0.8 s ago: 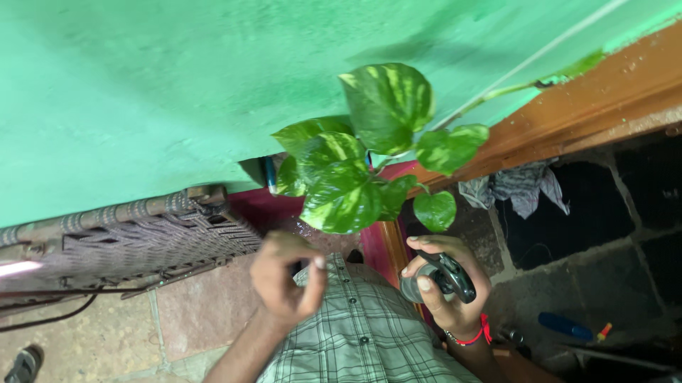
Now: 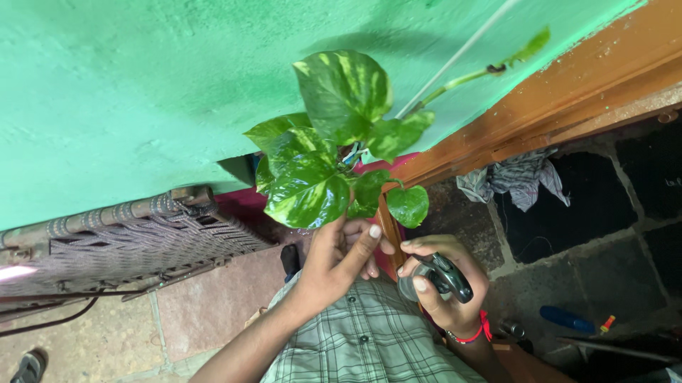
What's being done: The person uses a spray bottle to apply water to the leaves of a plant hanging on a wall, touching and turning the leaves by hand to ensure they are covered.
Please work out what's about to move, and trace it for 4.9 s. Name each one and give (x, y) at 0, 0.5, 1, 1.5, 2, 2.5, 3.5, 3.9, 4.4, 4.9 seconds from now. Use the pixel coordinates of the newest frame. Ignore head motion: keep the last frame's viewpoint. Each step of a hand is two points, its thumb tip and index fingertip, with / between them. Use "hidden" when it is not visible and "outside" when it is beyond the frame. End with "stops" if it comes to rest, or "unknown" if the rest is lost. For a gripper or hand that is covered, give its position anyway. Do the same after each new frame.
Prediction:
spray bottle with black trigger head: (435, 279) (440, 280) (427, 274) (425, 270) (430, 275) (435, 267) (376, 259) (352, 258) (337, 252) (341, 267)
left hand: (372, 233)/(365, 201) (374, 215)/(369, 179) (359, 215)/(373, 220) (337, 210)/(348, 239) (344, 213)/(361, 208) (325, 243)/(326, 229) (294, 209)/(302, 199) (291, 219)/(304, 210) (287, 223)/(301, 210) (280, 228)/(292, 217)
right hand: (419, 275)/(420, 250) (421, 273)/(421, 253) (403, 269)/(403, 248) (398, 267)/(400, 248) (402, 270)/(403, 253) (412, 264)/(415, 244) (355, 258)/(358, 238) (331, 255)/(338, 238) (323, 247)/(330, 232) (327, 256)/(335, 245)

